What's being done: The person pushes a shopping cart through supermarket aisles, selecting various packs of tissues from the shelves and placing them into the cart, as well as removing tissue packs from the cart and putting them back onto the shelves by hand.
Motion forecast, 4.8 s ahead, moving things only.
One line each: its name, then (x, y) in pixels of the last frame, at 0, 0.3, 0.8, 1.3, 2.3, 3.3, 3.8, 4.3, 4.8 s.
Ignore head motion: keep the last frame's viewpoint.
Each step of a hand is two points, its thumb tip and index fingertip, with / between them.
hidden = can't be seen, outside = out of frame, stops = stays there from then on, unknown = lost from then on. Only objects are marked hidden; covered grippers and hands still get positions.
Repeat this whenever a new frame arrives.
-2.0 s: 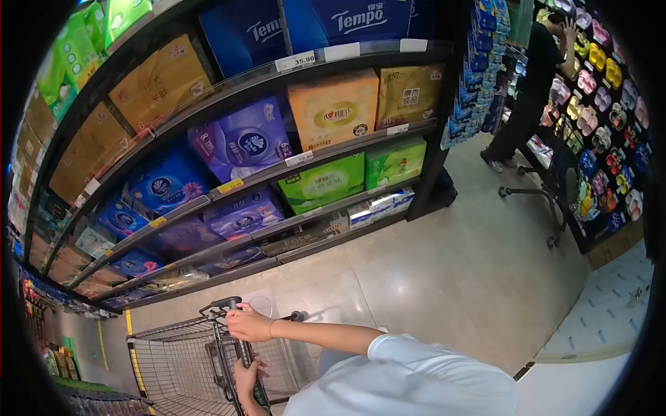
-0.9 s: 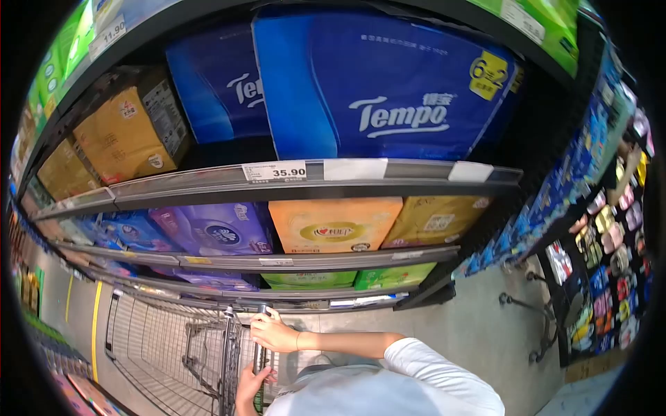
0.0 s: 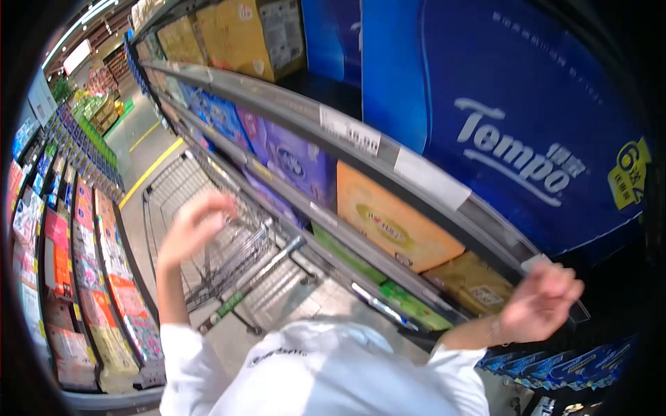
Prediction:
blue Tempo tissue pack: (499, 130) (511, 135) (516, 169) (332, 304) (206, 246) (200, 212) stops
purple Vinda tissue pack: (288, 159) (288, 159) (288, 159) (288, 159) (288, 159) (288, 159) (277, 151) (245, 201) (184, 211)
left hand: (223, 223)/(232, 208) outside (284, 5)/outside (188, 207)/(245, 206) (166, 264)/(184, 265) (205, 152)/(214, 152) (208, 128)/(229, 129) (181, 173)/(201, 179) (148, 231)/(159, 226)
right hand: (552, 299)/(550, 291) (622, 245)/(646, 233) (612, 311)/(635, 281) outside/(456, 407) (231, 200)/(237, 212) (275, 164)/(276, 149) (288, 187)/(320, 168) (253, 204)/(274, 187) (180, 174)/(187, 170)

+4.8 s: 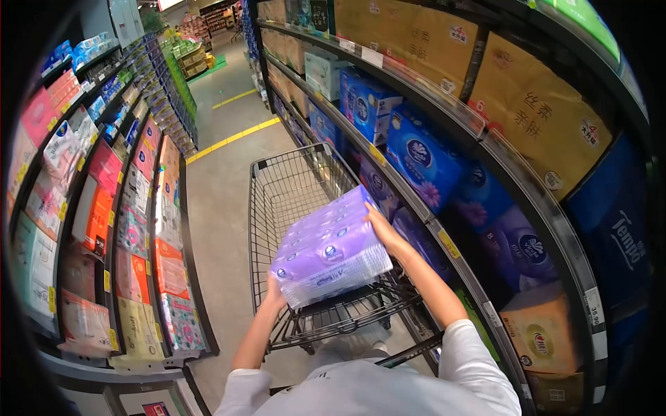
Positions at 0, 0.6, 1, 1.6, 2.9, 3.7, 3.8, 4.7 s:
black wire shopping cart: (297, 203) (297, 203) (299, 179) (287, 147) (245, 103) (247, 95) (248, 93) (254, 97)
blue Tempo tissue pack: (443, 317) (443, 317) (299, 202) (305, 139) (262, 192) stops
purple Vinda tissue pack: (329, 248) (308, 244) (250, 176) stops
left hand: (271, 258)/(289, 257) (269, 253)/(276, 254) (277, 249)/(276, 255) (262, 221)/(263, 227) (268, 134)/(272, 140) (269, 120)/(272, 126) (268, 114)/(271, 120) (266, 106)/(268, 112)
right hand: (366, 217)/(365, 208) (337, 249)/(340, 241) (309, 240)/(308, 242) (300, 205)/(301, 205) (272, 138)/(274, 141) (278, 111)/(280, 113) (278, 109)/(280, 111) outside

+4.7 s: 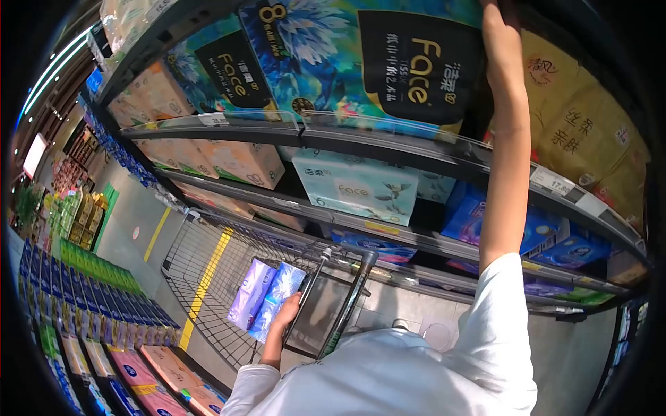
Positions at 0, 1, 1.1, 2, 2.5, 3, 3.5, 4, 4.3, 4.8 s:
black wire shopping cart: (245, 283) (226, 294) (226, 294) (226, 294) (197, 288) (195, 275) (161, 264) (143, 248) (135, 237) (129, 229)
teal floral Face tissue pack: (369, 62) (342, 221) (333, 244) (264, 303) (178, 273) stops
left hand: (296, 294)/(303, 296) (236, 237)/(260, 226) (231, 271)/(252, 258) (255, 326)/(247, 336) (292, 407)/(269, 388) (274, 399)/(266, 392) (213, 367)/(209, 366) (170, 331)/(166, 331) (155, 318)/(152, 318) (146, 308)/(145, 310)
right hand: outside (446, 228)/(421, 214) (420, 235)/(399, 222) (281, 286)/(277, 270) (356, 306)/(342, 302) (319, 291)/(315, 291) (252, 272)/(246, 269) (196, 246)/(193, 243) (180, 239)/(174, 236) (166, 236)/(161, 233)

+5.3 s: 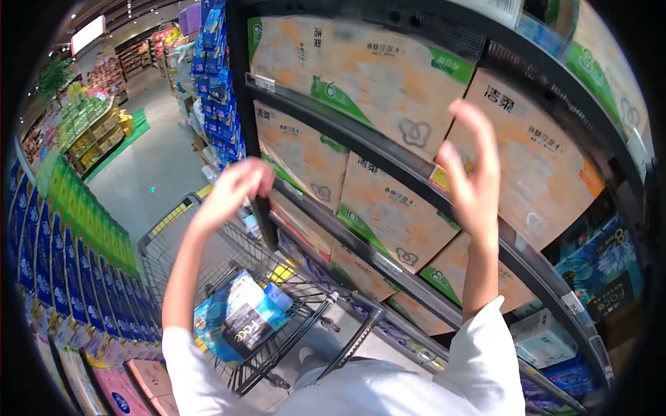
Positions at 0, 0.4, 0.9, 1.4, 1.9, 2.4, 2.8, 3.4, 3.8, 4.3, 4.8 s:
black wire shopping cart: (224, 281) (224, 281) (224, 281) (224, 281) (224, 281) (195, 294) (185, 274) (166, 227) (166, 213) (174, 216) (193, 228)
beige tissue pack with green corners: (393, 85) (390, 86) (351, 134) (233, 255) (220, 311) (162, 208) stops
left hand: (263, 177)/(265, 181) (320, 31)/(322, 39) (243, 99)/(278, 102) (174, 313)/(186, 298) (210, 359)/(203, 345) (208, 395)/(208, 391) (190, 377)/(187, 370) (142, 309)/(145, 307) (129, 283)/(129, 287) (135, 292)/(135, 294) (152, 252)/(149, 253)
right hand: (443, 155)/(452, 121) (432, 83)/(457, 62) (460, 183)/(442, 163) (294, 251)/(287, 228) (254, 300)/(254, 288) (325, 275)/(329, 264) (310, 264)/(311, 255) (245, 221)/(253, 214) (234, 204)/(237, 198) (247, 200)/(248, 192) (205, 188)/(208, 177)

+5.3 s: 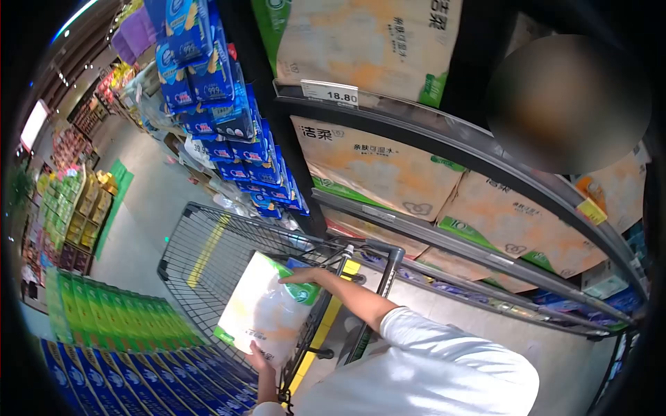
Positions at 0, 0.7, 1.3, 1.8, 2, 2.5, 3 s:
beige tissue pack with green corners: (267, 309) (411, 278) (615, 143) (601, 145) (590, 146) (566, 125) (566, 117)
left hand: (253, 343)/(251, 339) outside/(120, 405) (547, 6)/outside outside outside (480, 1)/outside (516, 45)/(508, 8)
right hand: (279, 282)/(288, 277) (491, 279)/(519, 163) unknown

